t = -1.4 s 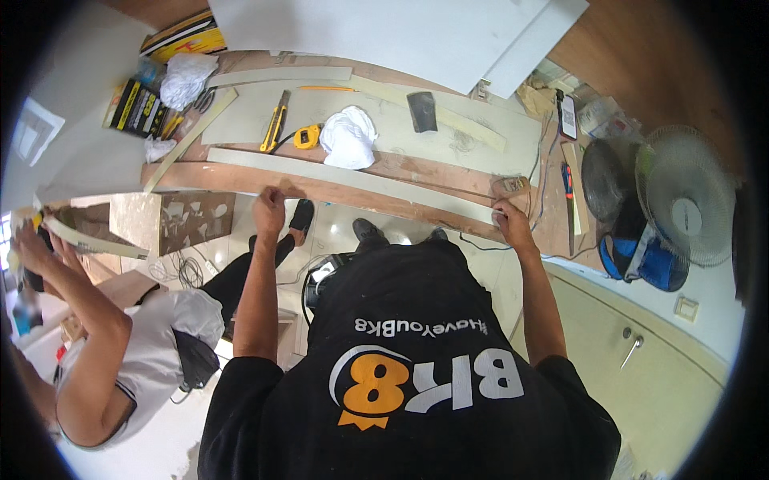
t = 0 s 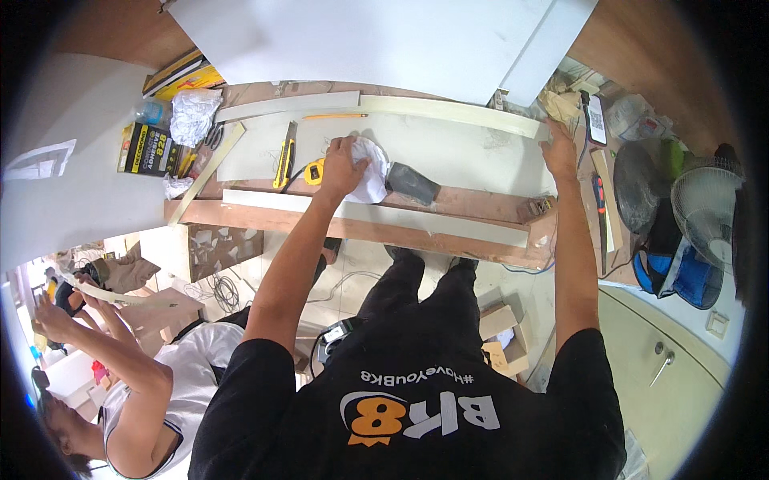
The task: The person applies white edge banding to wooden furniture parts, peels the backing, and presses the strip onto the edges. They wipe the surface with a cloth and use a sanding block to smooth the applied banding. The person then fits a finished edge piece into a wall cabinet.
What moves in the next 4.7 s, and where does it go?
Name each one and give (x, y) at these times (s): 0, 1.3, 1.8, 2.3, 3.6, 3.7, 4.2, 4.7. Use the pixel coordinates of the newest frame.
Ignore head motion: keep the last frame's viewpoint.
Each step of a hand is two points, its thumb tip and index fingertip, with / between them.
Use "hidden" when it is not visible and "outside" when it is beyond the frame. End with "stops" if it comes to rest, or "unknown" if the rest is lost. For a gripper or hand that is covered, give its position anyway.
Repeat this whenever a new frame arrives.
long white edge banding strip: (375, 215) (367, 208) (385, 209) (354, 207) (390, 244) (377, 241) (291, 220) (290, 234)
left hand: (366, 161)/(353, 139) (319, 191)/(318, 190) (306, 228)/(305, 226) (326, 252)/(324, 251) (398, 230)/(377, 206) (383, 227)/(362, 205) (319, 205)/(297, 192) (326, 242)/(302, 223)
right hand: (544, 143)/(545, 119) (522, 245)/(523, 242) (467, 261)/(464, 254) (485, 240)/(491, 216) (502, 231)/(490, 218) (500, 231)/(488, 218) (425, 218)/(412, 204) (396, 221)/(387, 211)

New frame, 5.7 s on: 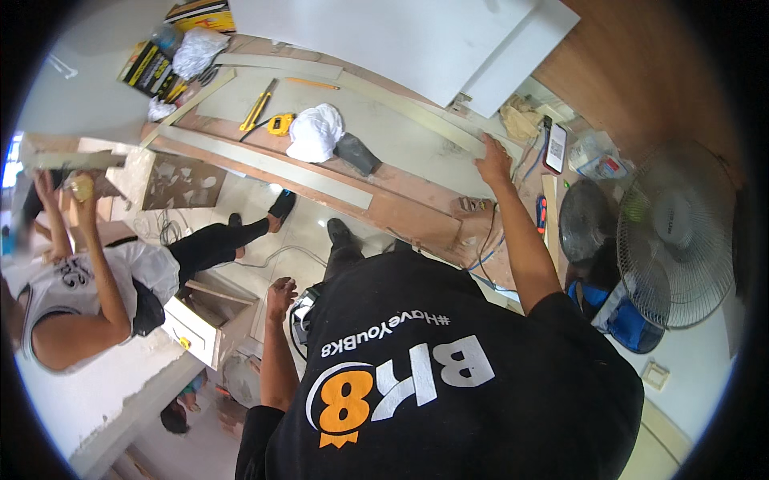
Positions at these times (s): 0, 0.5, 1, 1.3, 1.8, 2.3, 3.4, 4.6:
long white edge banding strip: (262, 162) (262, 162) (262, 162) (262, 162) (270, 178) (265, 176) (258, 191) (207, 133)
white edge banding strip with printed backing: (279, 62) (279, 62) (279, 62) (279, 62) (279, 62) (279, 62) (376, 105) (322, 83)
yellowish glued edge banding strip: (415, 110) (429, 111) (436, 113) stops
left hand: (293, 281)/(293, 280) (325, 315)/(323, 311) (313, 297)/(315, 295) (310, 300)/(314, 300) (314, 305)/(315, 305) (324, 306)/(322, 299) (321, 302)/(321, 294) (322, 271)/(320, 274)
right hand: (476, 162)/(485, 134) (499, 155)/(500, 132) (446, 172)/(446, 148) (398, 201)/(391, 179) (372, 209)/(366, 181) (374, 210)/(365, 181) (354, 212)/(348, 199) (412, 202)/(406, 177)

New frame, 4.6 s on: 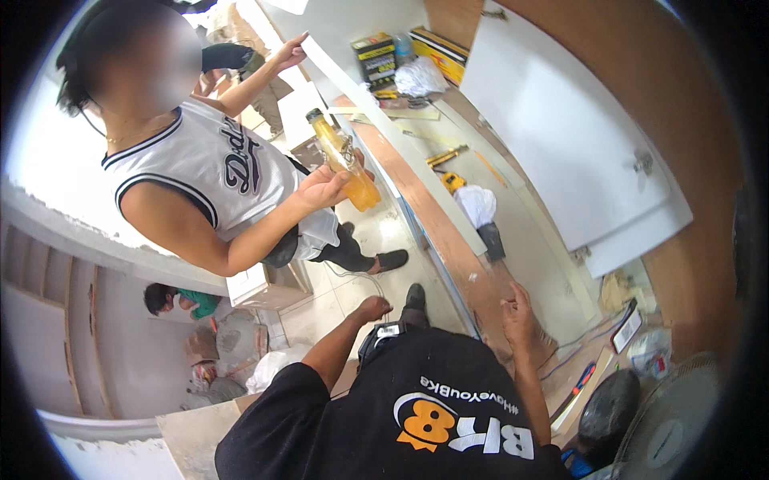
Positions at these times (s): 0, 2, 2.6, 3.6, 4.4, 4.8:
white edge banding strip with printed backing: (494, 174) (378, 286) hidden hidden hidden hidden
left hand: (393, 309)/(388, 311) (420, 299)/(454, 314) (357, 315)/(377, 305) (301, 397)/(302, 401) (335, 381)/(337, 382) (308, 269)/(327, 272)
right hand: (504, 305)/(512, 283) (388, 356)/(388, 301) (412, 316)/(419, 284) (496, 161)/(505, 154) (490, 146)/(489, 143) (432, 267)/(401, 257)

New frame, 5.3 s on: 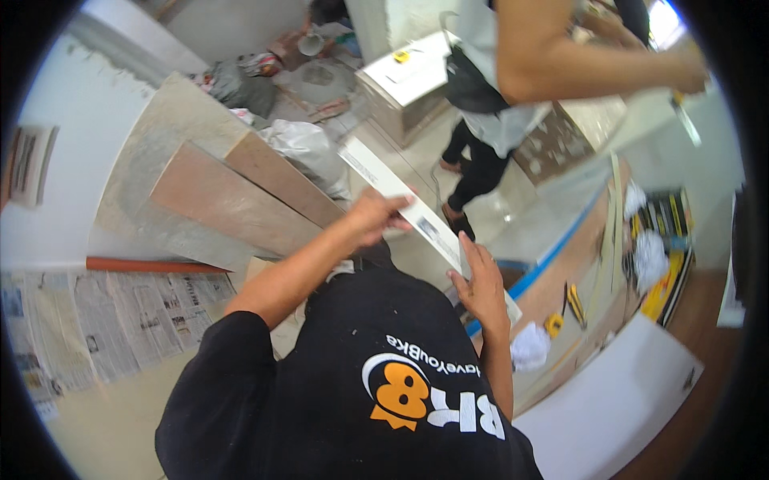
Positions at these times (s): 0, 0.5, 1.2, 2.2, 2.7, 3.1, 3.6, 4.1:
left hand: (411, 198)/(414, 192) (311, 132)/(316, 134) (177, 142)/(176, 143) (260, 127)/(258, 127) (278, 90)/(264, 78) (268, 72)/(257, 65) (237, 77)/(236, 87) (243, 65)/(240, 73)
right hand: (452, 275)/(463, 232) (381, 201)/(380, 161) (317, 86)/(323, 85) (309, 7)/(307, 11) (306, 18)/(306, 20) outside outside outside

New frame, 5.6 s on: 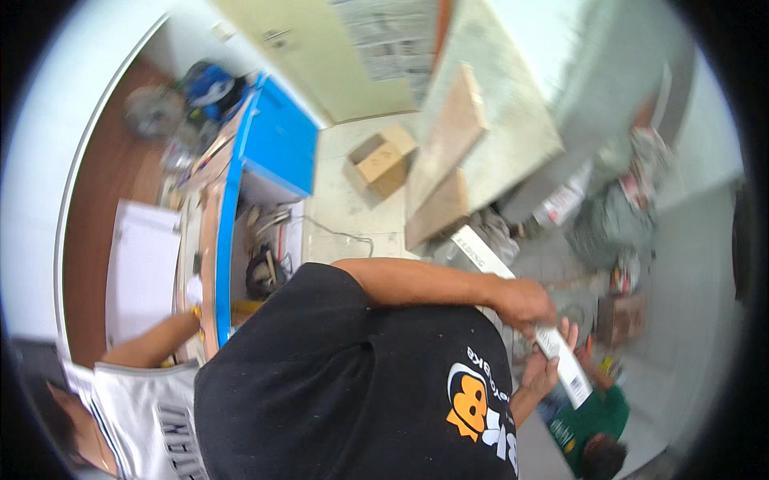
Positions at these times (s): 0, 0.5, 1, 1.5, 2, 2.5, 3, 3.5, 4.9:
left hand: (526, 340)/(542, 326) (435, 297)/(457, 274) (401, 262)/(407, 235) (344, 218)/(346, 219) (271, 178)/(274, 176) (240, 216)/(228, 203) (213, 206)/(200, 207) (196, 204)/(186, 203) (191, 295)/(193, 298)
right hand: (555, 358)/(573, 328) (465, 303)/(490, 268) (460, 249)/(466, 217) (416, 180)/(417, 176) (329, 123)/(333, 122) (261, 143)/(264, 140) (240, 136)/(240, 137) (237, 141)/(235, 144) (195, 195)/(197, 194)

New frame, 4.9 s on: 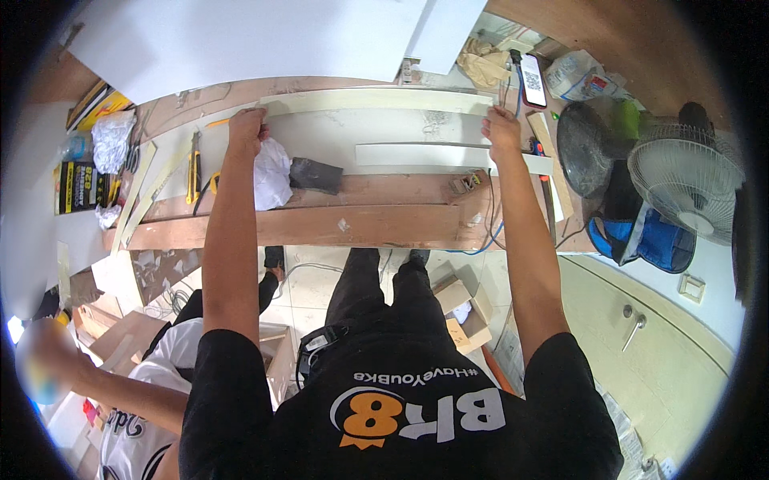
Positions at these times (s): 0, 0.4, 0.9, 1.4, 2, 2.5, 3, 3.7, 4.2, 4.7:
yellowish glued edge banding strip: (379, 98) (374, 108) (349, 60) (546, 249) (357, 187) (252, 98) (294, 98) (250, 105) (251, 248) (399, 271)
left hand: (264, 108)/(262, 110) (229, 122)/(228, 122) (107, 116)/(98, 123) outside unknown
right hand: (487, 108)/(487, 106) (509, 113)/(503, 115) (517, 95)/(551, 19) (628, 80)/(615, 44) (600, 231)/(537, 209) (535, 116)/(541, 97) (465, 117)/(414, 93) (562, 137)/(496, 104) (494, 189)/(374, 173) (577, 377)/(438, 282)

